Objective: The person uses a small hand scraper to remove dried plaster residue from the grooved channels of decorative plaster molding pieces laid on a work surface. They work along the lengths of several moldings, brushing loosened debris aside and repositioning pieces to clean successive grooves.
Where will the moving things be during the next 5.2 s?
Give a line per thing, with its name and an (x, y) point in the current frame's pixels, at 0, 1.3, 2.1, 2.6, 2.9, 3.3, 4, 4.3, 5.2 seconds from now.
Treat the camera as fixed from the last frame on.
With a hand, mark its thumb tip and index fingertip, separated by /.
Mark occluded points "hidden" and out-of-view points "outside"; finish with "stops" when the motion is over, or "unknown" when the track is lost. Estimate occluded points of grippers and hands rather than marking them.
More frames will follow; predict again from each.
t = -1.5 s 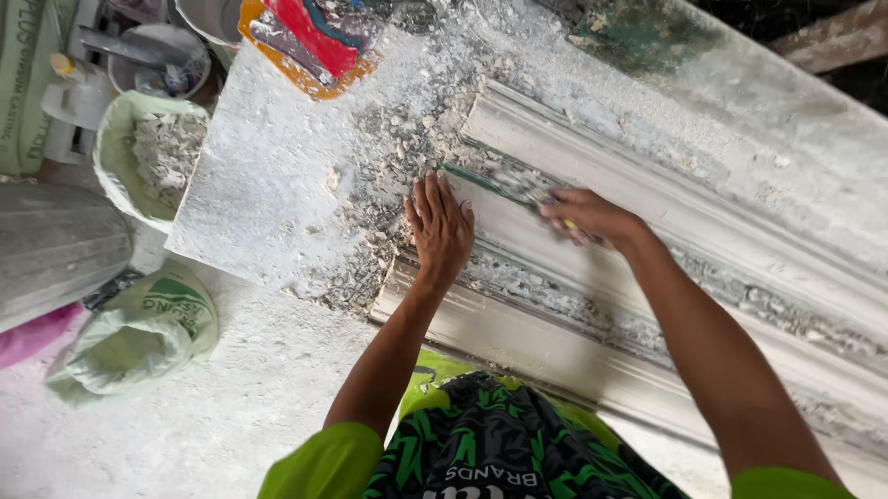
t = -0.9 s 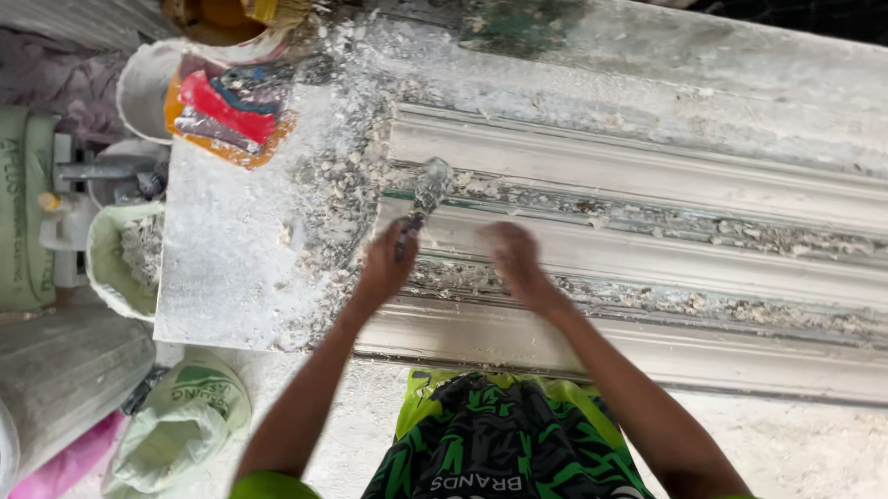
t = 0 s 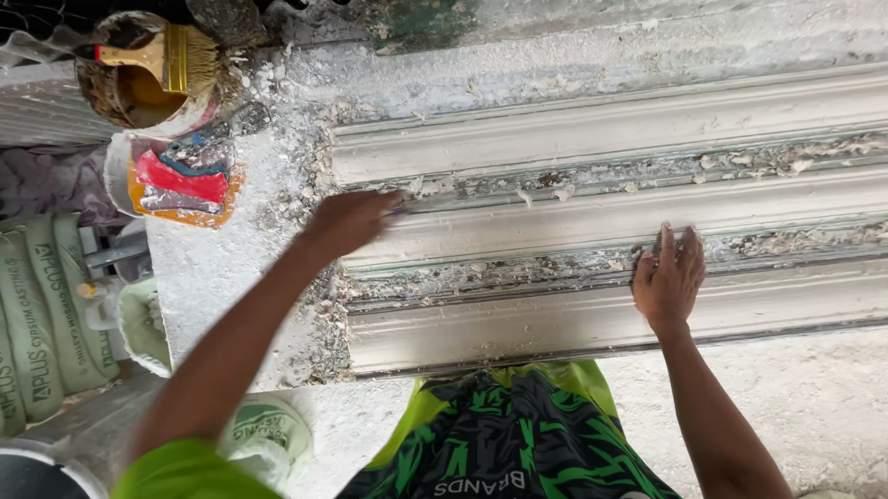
small metal hand scraper: (402, 205) (390, 223) (478, 205) (420, 212) (640, 185) (501, 215) (495, 214) (646, 195) (603, 202)
left hand: (388, 226)/(403, 194) (363, 237)/(385, 223) (466, 216)/(470, 199) (410, 224)/(412, 202) (623, 193)/(618, 195) (480, 228)/(498, 205) (471, 226)/(500, 211) (614, 202)/(631, 192) (571, 211)/(590, 201)
right hand: (647, 254)/(667, 225) (644, 259)/(667, 230) (645, 260)/(669, 229) (643, 261)/(665, 231) (647, 258)/(668, 230) (628, 262)/(655, 234) (742, 263)/(759, 236) (759, 255)/(777, 227) (759, 256)/(776, 228)

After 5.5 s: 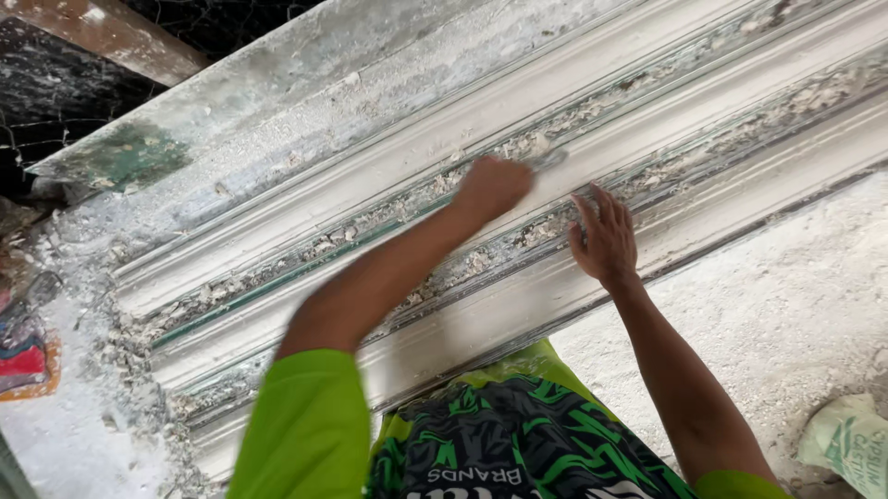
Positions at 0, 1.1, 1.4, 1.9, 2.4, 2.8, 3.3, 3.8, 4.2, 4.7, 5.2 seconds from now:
small metal hand scraper: (537, 165) (461, 188) (524, 153) (459, 198) (570, 132) (529, 167) (548, 154) (643, 103) (499, 236) (559, 293) (557, 299)
left hand: (511, 180)/(505, 184) (446, 210)/(459, 186) (526, 166)/(531, 140) (423, 219)/(442, 196) (551, 148)/(549, 146) (525, 184)/(512, 180) (531, 165)/(534, 152) (625, 117)/(630, 99) (521, 256)/(502, 253) (591, 308)/(579, 297) (566, 287)/(568, 286)
right hand: (574, 223)/(578, 192) (573, 222)/(578, 192) (572, 226)/(576, 198) (567, 229)/(571, 200) (578, 236)/(576, 206) (708, 156)/(716, 122) (715, 151)/(719, 121) (723, 142)/(724, 114) (616, 145)/(609, 132) (619, 212)/(605, 213) (623, 213)/(597, 204)

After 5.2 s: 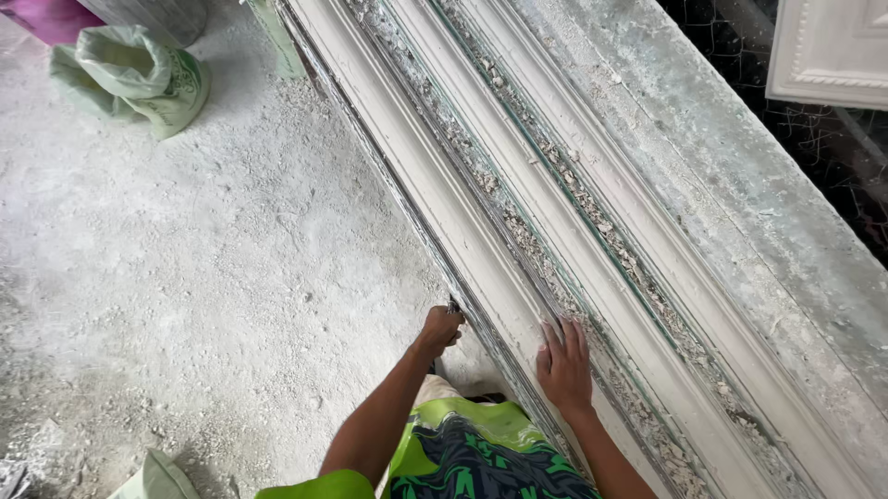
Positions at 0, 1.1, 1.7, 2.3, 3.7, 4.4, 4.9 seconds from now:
small metal hand scraper: (454, 306) (440, 307) (428, 335) (438, 341) (603, 263) (631, 307) (640, 340)
left hand: (467, 311)/(466, 316) (448, 317)/(447, 328) (429, 356)/(432, 358) (439, 366)/(440, 364) (599, 258)/(597, 250) (622, 305)/(624, 298) (610, 307)/(626, 319)
right hand: (544, 347)/(548, 323) (550, 341)/(560, 318) (542, 336)/(550, 313) (574, 357)/(574, 338) outside outside outside

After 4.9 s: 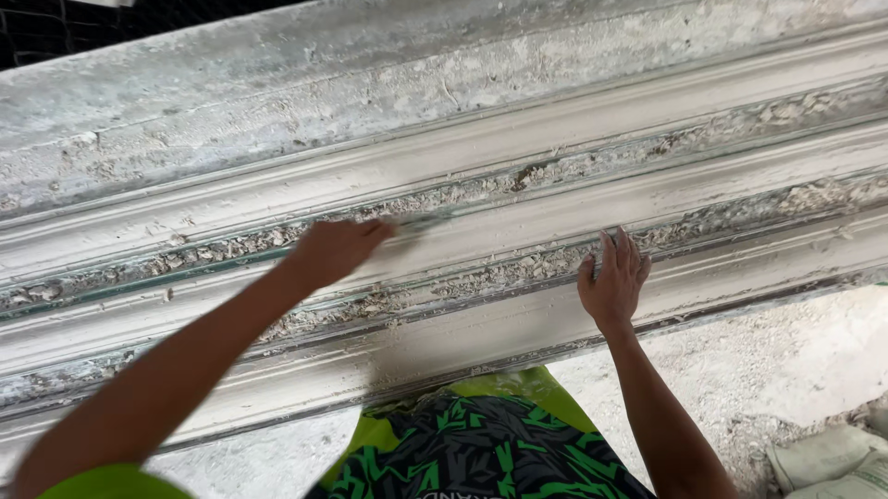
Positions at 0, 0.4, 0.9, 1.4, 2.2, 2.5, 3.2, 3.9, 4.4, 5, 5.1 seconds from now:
small metal hand scraper: (407, 225) (496, 210) (539, 204) (402, 212) (508, 193) (678, 161) (584, 195) (645, 180) (666, 177) (542, 185) (642, 164)
left hand: (360, 246)/(381, 229) (470, 221)/(482, 217) (516, 215)/(511, 215) (394, 223)/(395, 205) (499, 204)/(495, 193) (666, 171)/(671, 157) (548, 214)/(561, 197) (625, 189)/(632, 177) (641, 191)/(645, 179) (533, 195)/(527, 179) (628, 175)/(626, 159)
right hand: (590, 258)/(604, 233) (589, 259)/(605, 235) (584, 260)/(601, 236) (585, 257)/(601, 234) (568, 260)/(585, 235) (568, 274)/(580, 246) (736, 223)/(747, 198) (744, 225)/(749, 201) (743, 223)/(751, 200) (743, 223)/(754, 198) (746, 220)/(757, 195)

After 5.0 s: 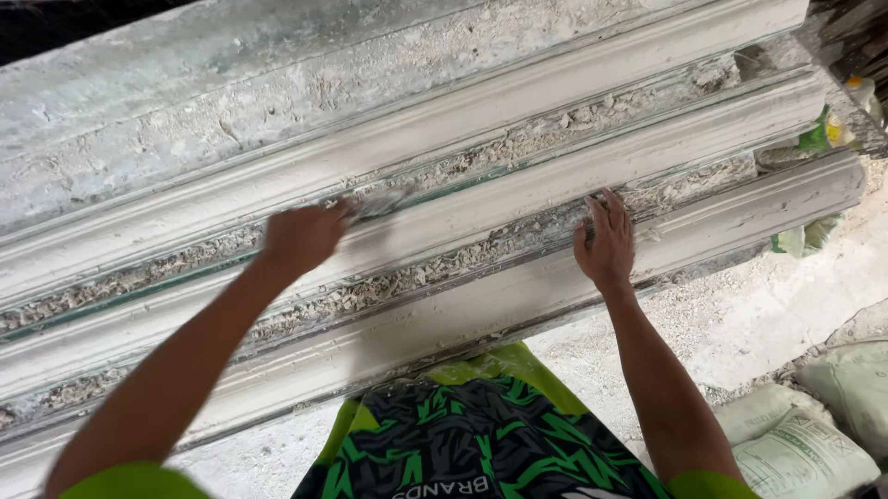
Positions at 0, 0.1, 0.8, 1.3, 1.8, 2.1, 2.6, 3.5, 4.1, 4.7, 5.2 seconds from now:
small metal hand scraper: (365, 207) (464, 175) (479, 170) (529, 165) (514, 166) (454, 192) (488, 175) (600, 148) (608, 146) (638, 138) (623, 133)
left hand: (351, 220)/(352, 201) (447, 189)/(450, 170) (472, 182)/(468, 174) (502, 188)/(502, 175) (484, 182)/(501, 170) (447, 212)/(455, 193) (444, 201)/(466, 185) (587, 169)/(571, 167) (590, 161)/(607, 148) (623, 152)/(622, 144) (607, 146)/(615, 137)
right hand: (582, 223)/(591, 197) (583, 220)/(591, 194) (566, 222)/(578, 194) (667, 186)/(688, 157) (694, 176)/(707, 145) (688, 178)/(704, 147) (687, 177)/(703, 145) (690, 180)/(709, 148) (687, 182)/(703, 152) (686, 185)/(704, 156) (694, 181)/(708, 151)

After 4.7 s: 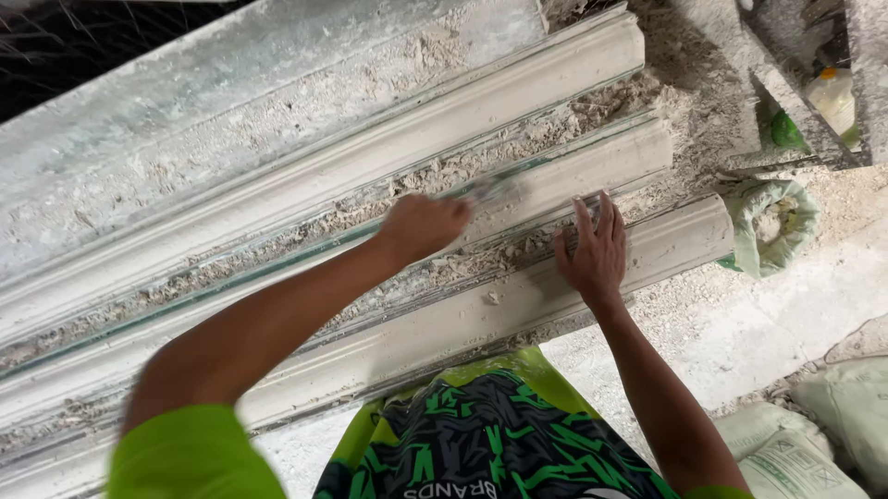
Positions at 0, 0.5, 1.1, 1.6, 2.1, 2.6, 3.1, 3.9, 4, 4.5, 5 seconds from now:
small metal hand scraper: (480, 195) (477, 186) (399, 212) (352, 227) (279, 253) (495, 170) (445, 193) (521, 188) (594, 165) (649, 134) (618, 142)
left hand: (464, 211)/(465, 202) (459, 201)/(471, 189) (382, 233)/(380, 213) (337, 247)/(344, 235) (265, 273)/(273, 256) (478, 190)/(478, 180) (423, 216)/(437, 189) (498, 200)/(520, 188) (586, 175)/(559, 188) (629, 153)/(627, 155) (592, 159)/(607, 151)
right hand: (563, 230)/(579, 198) (570, 226)/(582, 194) (572, 223)/(583, 193) (572, 223)/(584, 191) (574, 223)/(584, 191) (573, 220)/(586, 190) (620, 215)/(628, 186) (606, 222)/(616, 193) stops

